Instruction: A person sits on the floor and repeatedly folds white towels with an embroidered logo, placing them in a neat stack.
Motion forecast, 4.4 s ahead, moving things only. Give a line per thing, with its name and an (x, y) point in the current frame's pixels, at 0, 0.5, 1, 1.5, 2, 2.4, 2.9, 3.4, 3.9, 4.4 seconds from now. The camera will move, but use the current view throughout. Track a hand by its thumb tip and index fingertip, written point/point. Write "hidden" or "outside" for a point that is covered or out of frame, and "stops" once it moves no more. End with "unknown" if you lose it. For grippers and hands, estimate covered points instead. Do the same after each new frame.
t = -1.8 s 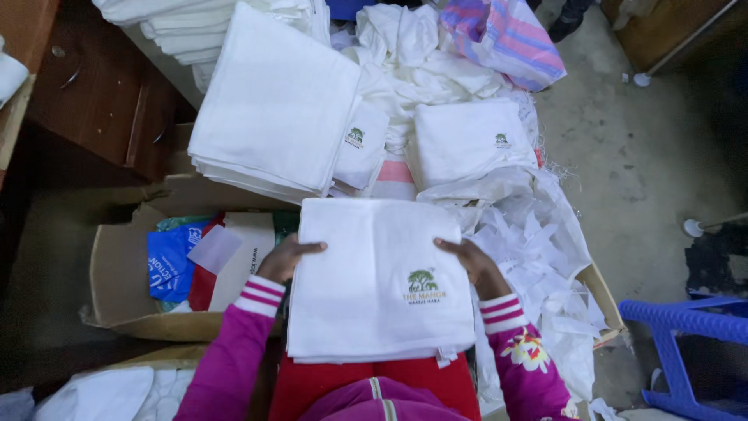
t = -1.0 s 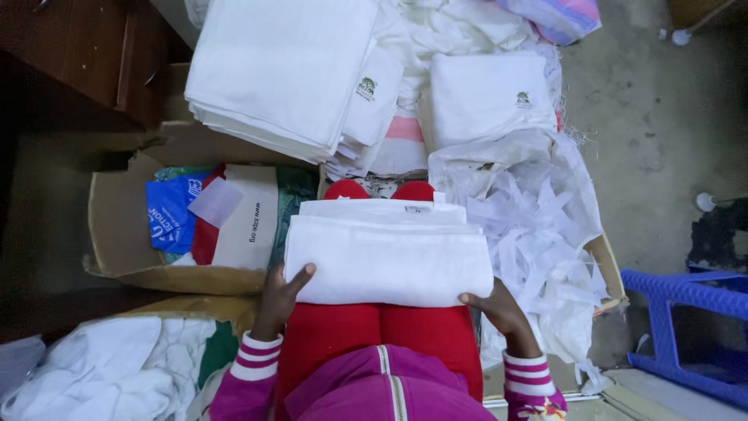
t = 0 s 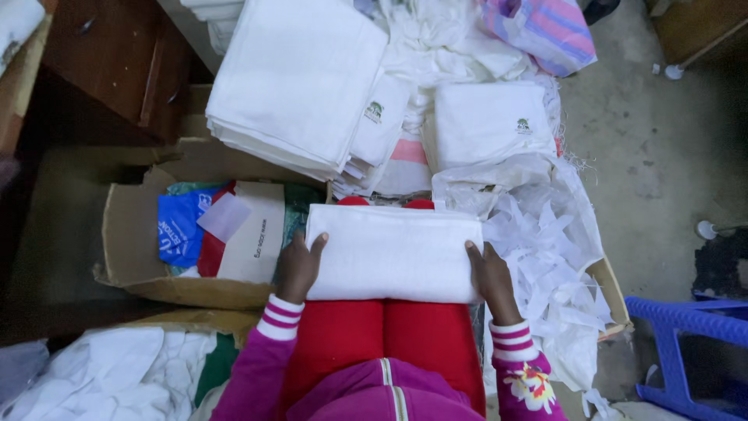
bundle of folded white logo towels: (394, 254) (394, 244) (397, 255) (240, 116) outside outside outside hidden hidden hidden
left hand: (328, 237)/(304, 234) (379, 238)/(357, 210) (329, 243)/(340, 245) (161, 134)/(172, 134) outside outside (79, 104)/(87, 122) (145, 382)/(145, 383) (123, 361)/(84, 362) (121, 366)/(128, 351)
right hand: (469, 244)/(480, 248) (404, 242)/(410, 221) (475, 253)/(465, 262) (337, 86)/(337, 77) outside (148, 58)/(151, 47) (341, 285)/(342, 260) (359, 298)/(348, 284) (354, 296)/(350, 286) (362, 291)/(355, 261)

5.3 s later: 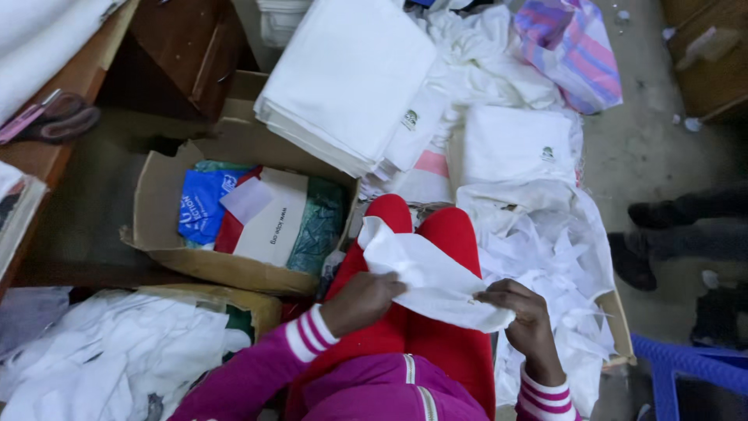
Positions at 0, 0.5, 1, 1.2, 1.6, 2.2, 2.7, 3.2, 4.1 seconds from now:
white face towel with tree logo: (430, 278) (456, 307) (425, 256) (425, 262) (417, 243) (404, 256) (451, 215) (425, 250) (422, 278)
left hand: (394, 301)/(408, 302) (399, 369)/(433, 341) (371, 214)/(352, 192) (372, 257)/(357, 254) (453, 247)/(459, 216) (411, 315)/(414, 277) (372, 157)/(382, 149) (353, 294)/(364, 285) (338, 319)/(339, 330)
right hand: (489, 306)/(476, 304) (561, 344)/(526, 336) (484, 242)/(488, 240) (472, 274)/(476, 273) (455, 279)/(441, 272) (449, 310)/(439, 285) (539, 212)/(539, 197) (489, 314)/(480, 309) (487, 373)/(483, 379)

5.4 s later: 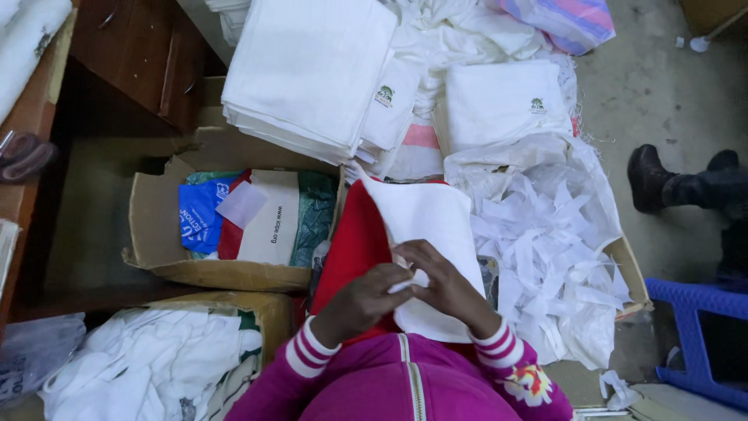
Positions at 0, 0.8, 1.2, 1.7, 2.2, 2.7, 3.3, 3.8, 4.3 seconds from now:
white face towel with tree logo: (427, 246) (442, 279) (420, 251) (429, 273) (444, 250) (464, 196) (445, 158) (404, 230) (408, 237)
left hand: (403, 304)/(418, 298) (303, 272)/(305, 262) (331, 196)/(335, 193) (431, 232)/(444, 227) (410, 280)/(415, 267) (334, 206)/(345, 191) (329, 181)/(349, 167) (333, 291)/(355, 287) (334, 286)/(340, 299)
right hand: (402, 292)/(395, 258) (592, 316)/(578, 313) (509, 202)/(503, 216) (439, 243)/(458, 194) (526, 238)/(528, 241) (546, 197)/(551, 196) (537, 175)/(550, 170) (491, 284)/(481, 274) (496, 296)/(484, 293)

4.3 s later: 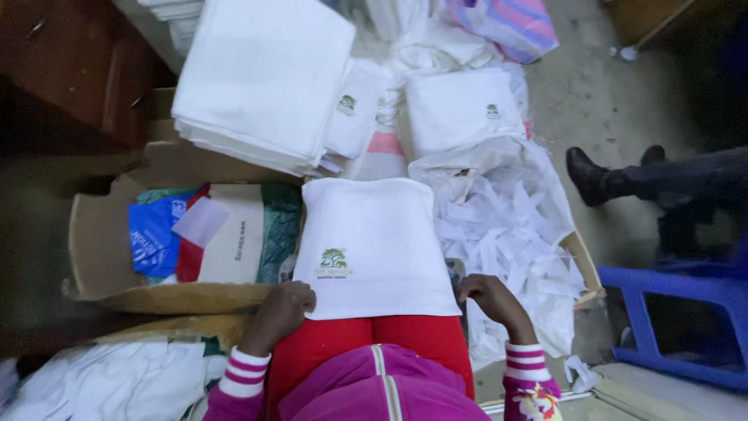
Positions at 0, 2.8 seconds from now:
left hand: (302, 306)/(309, 319) (337, 275)/(332, 245)
right hand: (463, 299)/(452, 297) (394, 284)/(398, 254)

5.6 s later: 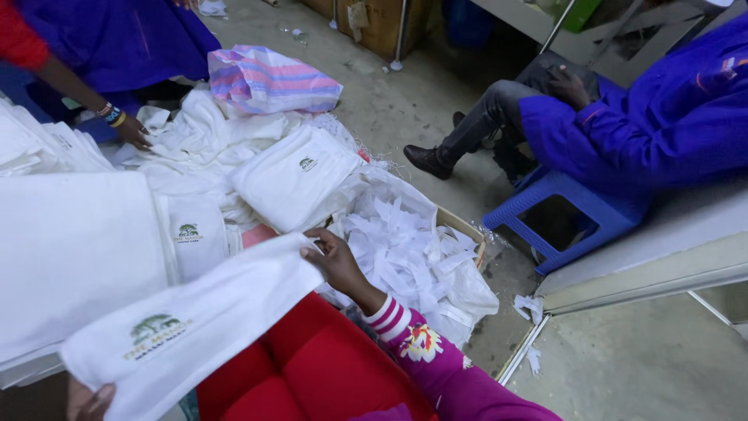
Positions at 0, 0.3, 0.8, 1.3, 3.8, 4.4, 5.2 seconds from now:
white face towel with tree logo: (193, 322) (206, 334) (265, 346) (263, 366) (166, 419) stops
white face towel with tree logo: hidden hidden hidden hidden (266, 311) (287, 308) (301, 381)
right hand: (305, 254)/(307, 239) (312, 289)/(315, 270) (339, 332)/(344, 320) (352, 359)/(346, 324) (310, 281)/(322, 298) (298, 328)/(290, 324) (348, 348)/(314, 342)

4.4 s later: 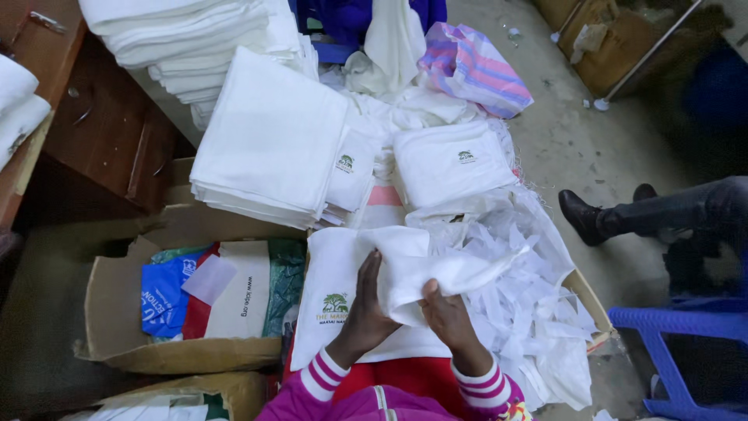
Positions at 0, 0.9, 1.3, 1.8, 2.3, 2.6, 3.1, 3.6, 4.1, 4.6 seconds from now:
white face towel with tree logo: (427, 275) (409, 342) (389, 272) (389, 273) (402, 291) (406, 255) (369, 256) (366, 286) (368, 286) (368, 294)
left hand: (416, 319)/(379, 267) (364, 315)/(370, 299) (334, 251)/(331, 245) (360, 279)/(364, 268) (370, 291)/(366, 263) (313, 225)/(324, 211) (301, 311)/(312, 299) (294, 359)/(312, 349) (311, 369)/(317, 349) (295, 378)/(304, 377)
right hand: (424, 297)/(425, 289) (463, 342)/(430, 317) (417, 238)/(414, 246) (349, 353)/(366, 282) (426, 332)/(408, 335) (464, 210)/(456, 203) (457, 298)/(444, 292) (457, 347)/(437, 344) (443, 358)/(434, 348) (454, 374)/(439, 357)

